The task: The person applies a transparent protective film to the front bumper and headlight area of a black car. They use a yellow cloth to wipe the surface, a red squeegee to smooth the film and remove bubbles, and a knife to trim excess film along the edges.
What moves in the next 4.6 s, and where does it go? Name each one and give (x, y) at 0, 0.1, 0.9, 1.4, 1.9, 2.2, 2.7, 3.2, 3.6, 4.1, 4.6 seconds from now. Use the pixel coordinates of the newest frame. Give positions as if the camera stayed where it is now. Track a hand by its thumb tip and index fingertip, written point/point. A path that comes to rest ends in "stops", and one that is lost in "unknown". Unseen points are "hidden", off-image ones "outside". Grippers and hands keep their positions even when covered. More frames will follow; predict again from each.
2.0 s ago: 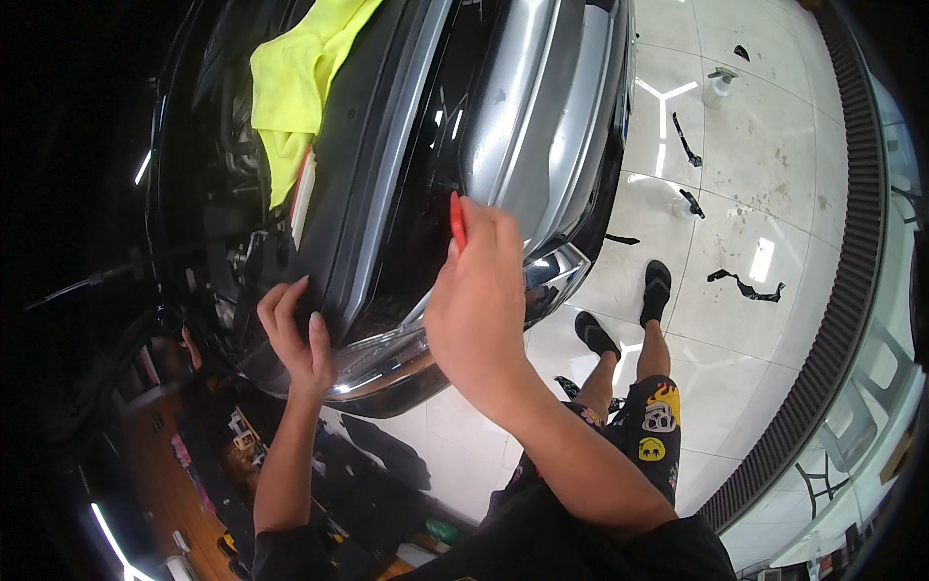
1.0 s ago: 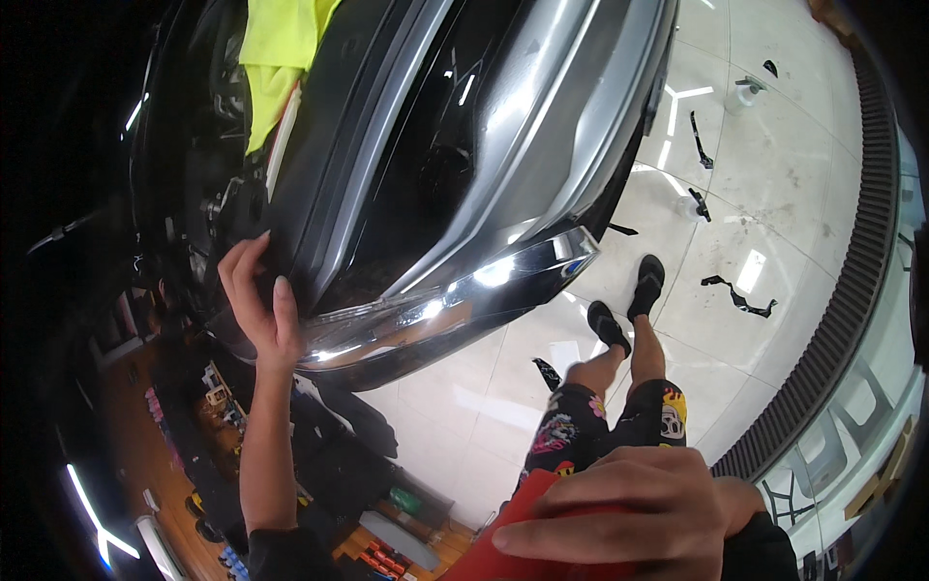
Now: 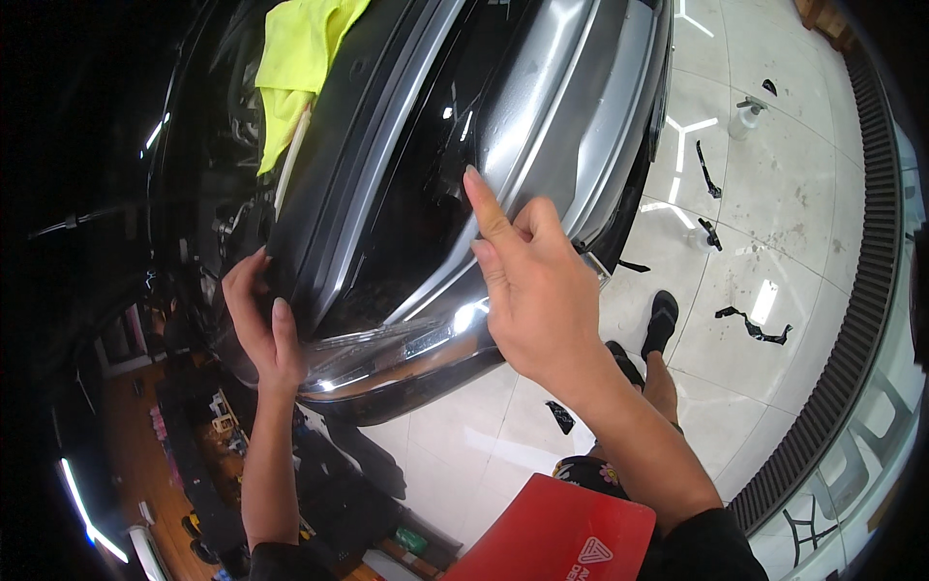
red squeegee card: (559, 545) (559, 545) (559, 545) (548, 535) (450, 250) (460, 231) (453, 238) (465, 223) (466, 237) (478, 219) (470, 237)
right hand: (481, 248)/(471, 180) (484, 245)/(479, 179) (490, 247)/(480, 176) (533, 526)/(505, 511) (482, 300)/(485, 205) (469, 280)/(494, 196) (458, 292)/(482, 209) (461, 283)/(491, 205) (460, 292)/(490, 213) (461, 281)/(491, 205) (477, 292)/(495, 212)

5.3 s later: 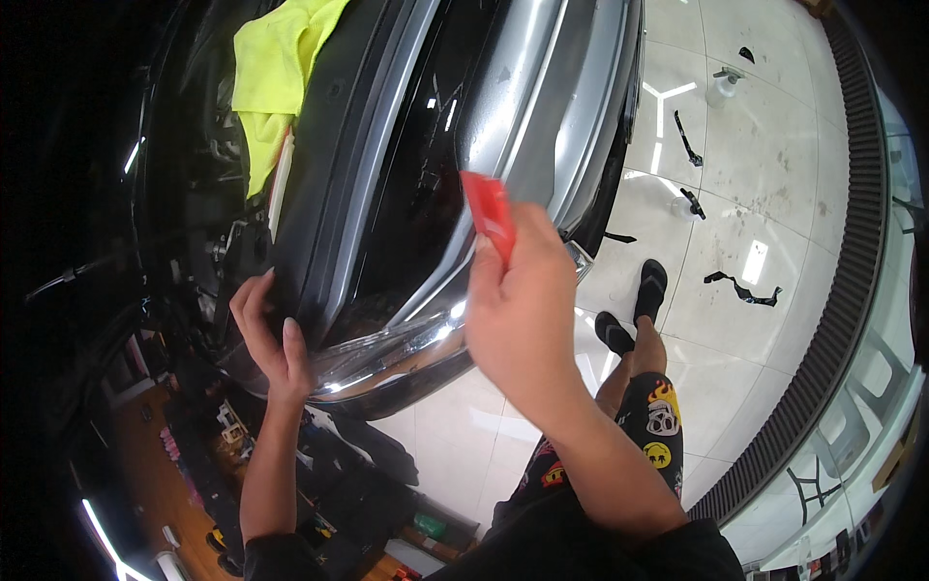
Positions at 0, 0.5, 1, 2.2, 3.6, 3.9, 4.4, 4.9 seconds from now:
red squeegee card: (489, 215) (462, 231) (505, 226) (508, 183) (798, 519) stops
left hand: (289, 322)/(267, 273) (287, 319)/(264, 273) (286, 321)/(265, 272) (288, 307)/(264, 261) (299, 301)/(263, 262) (288, 285)/(243, 257) (578, 345)/(514, 319) (557, 264)/(493, 242)
right hand: (485, 261)/(492, 208) (462, 283)/(474, 217) (487, 244)/(492, 221) (494, 198)/(489, 190) (494, 169)/(481, 159) (492, 154)/(476, 145) (496, 158)/(472, 140) (479, 160)/(467, 145)

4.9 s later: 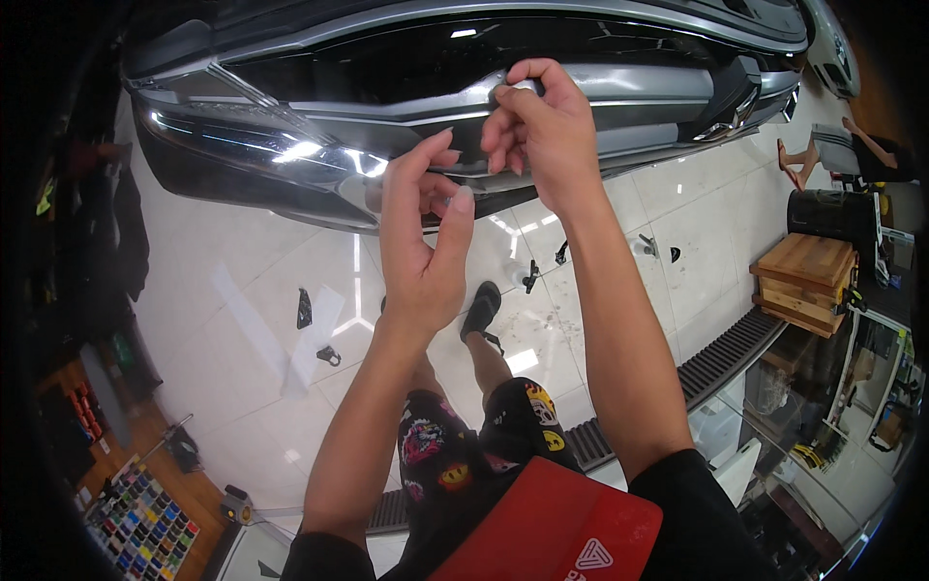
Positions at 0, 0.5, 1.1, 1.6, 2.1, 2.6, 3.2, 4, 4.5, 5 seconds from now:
red squeegee card: (563, 532) (563, 532) (563, 532) (563, 532) (563, 532) (563, 532) (488, 184) (478, 133) stops
left hand: (460, 200)/(440, 139) (450, 207)/(435, 151) (437, 225)/(423, 166) (447, 216)/(429, 150) (468, 188)/(467, 142) (480, 96)/(510, 90) (355, 120)/(375, 99) outside outside outside
right hand: (498, 90)/(499, 75) (516, 84)/(508, 74) (517, 74)/(506, 82) (516, 77)/(505, 84) (518, 77)/(509, 90) (548, 112)/(538, 111) (451, 184)/(457, 185) (490, 118)/(482, 109) (482, 115)/(462, 118) (468, 128)/(473, 123)

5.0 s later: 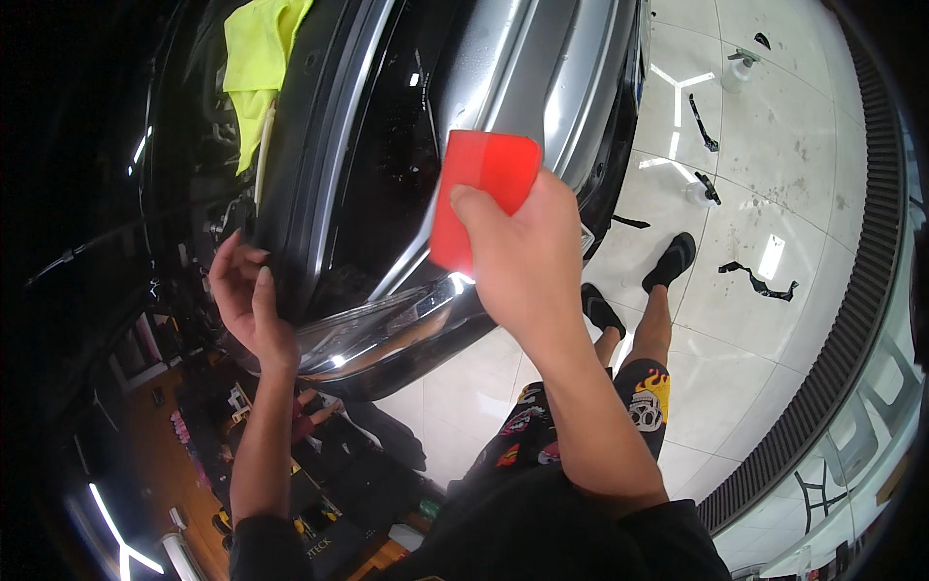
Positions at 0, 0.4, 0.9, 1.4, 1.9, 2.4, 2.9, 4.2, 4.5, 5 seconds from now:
red squeegee card: (483, 193) (451, 204) (496, 191) (521, 157) (498, 165) (530, 160) (523, 153) (293, 303) (300, 289) (268, 290)
yellow microfiber cloth: (261, 55) (261, 55) (261, 55) (261, 55) (261, 55) (261, 55) (261, 55) (500, 88) outside (503, 219)
left hand: (263, 272)/(234, 232) (267, 272)/(237, 233) (266, 281)/(237, 239) (271, 282)/(241, 238) (284, 283)/(253, 240) (281, 272)/(252, 233) (296, 257)/(271, 217) (235, 298)/(257, 306) (238, 273)/(261, 282) (214, 280)/(236, 288)
right hand: (471, 196)/(474, 184) (433, 224)/(446, 197) (466, 178)/(474, 167) (489, 138)/(495, 143) (458, 148)/(480, 153) (519, 135)/(518, 132) (523, 140)/(528, 126) (442, 42)/(448, 13) outside (409, 254)/(396, 199)

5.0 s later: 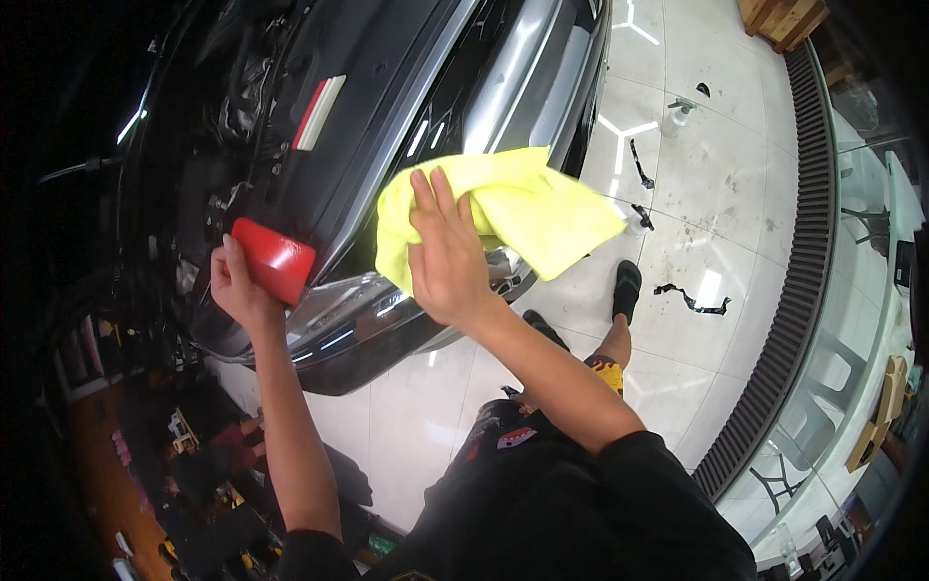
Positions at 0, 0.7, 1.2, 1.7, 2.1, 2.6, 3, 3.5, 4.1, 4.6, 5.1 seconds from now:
red squeegee card: (273, 260) (277, 258) (268, 258) (279, 257) (288, 251) (288, 248) (294, 245) (296, 244) (291, 241) (278, 250) (284, 255)
yellow microfiber cloth: (493, 208) (657, 179) (659, 313) (702, 255) (660, 220) (559, 159) (530, 137) (575, 159) (501, 224) (554, 246) (516, 199)
left hand: (226, 238)/(243, 252) (231, 240)/(247, 254) (227, 243)/(245, 260) (232, 241)/(248, 254) (240, 230)/(254, 244) (250, 223)/(263, 239) (256, 227)/(267, 243) (253, 226)/(265, 243) (251, 222)/(263, 236) (232, 227)/(248, 241) (238, 231)/(253, 245)
right hand: (422, 227)/(425, 179) (676, 169)/(667, 166) (669, 311)/(678, 309) (676, 266)/(689, 261) (655, 220)/(647, 225) (531, 127)/(536, 118) (498, 156)/(491, 149) (554, 150)/(552, 138) (441, 247)/(440, 248) (532, 240)/(534, 234) (478, 196)/(470, 198)

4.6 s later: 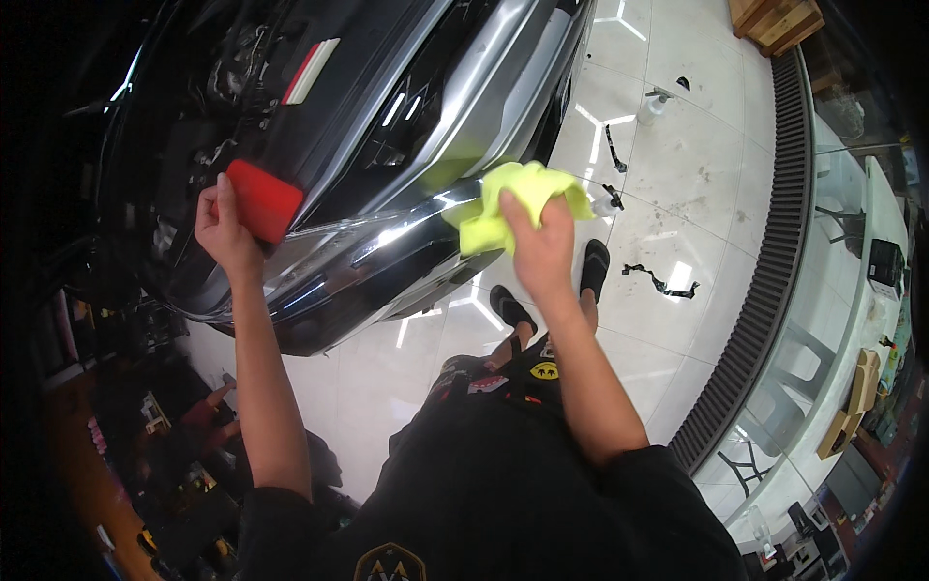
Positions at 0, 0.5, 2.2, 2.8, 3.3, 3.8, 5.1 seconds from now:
red squeegee card: (263, 200) (268, 205) (267, 167) (465, 268) (439, 214) (427, 202) (416, 237)
yellow microfiber cloth: (523, 203) (490, 162) hidden outside stops
left hand: (221, 176)/(235, 191) (226, 181)/(239, 195) (193, 146)/(224, 142) (448, 245)/(437, 251) (213, 246)/(201, 238) (223, 230)/(206, 219) (241, 225)/(211, 215)
right hand: (502, 193)/(504, 190) (454, 154)/(447, 156) unknown

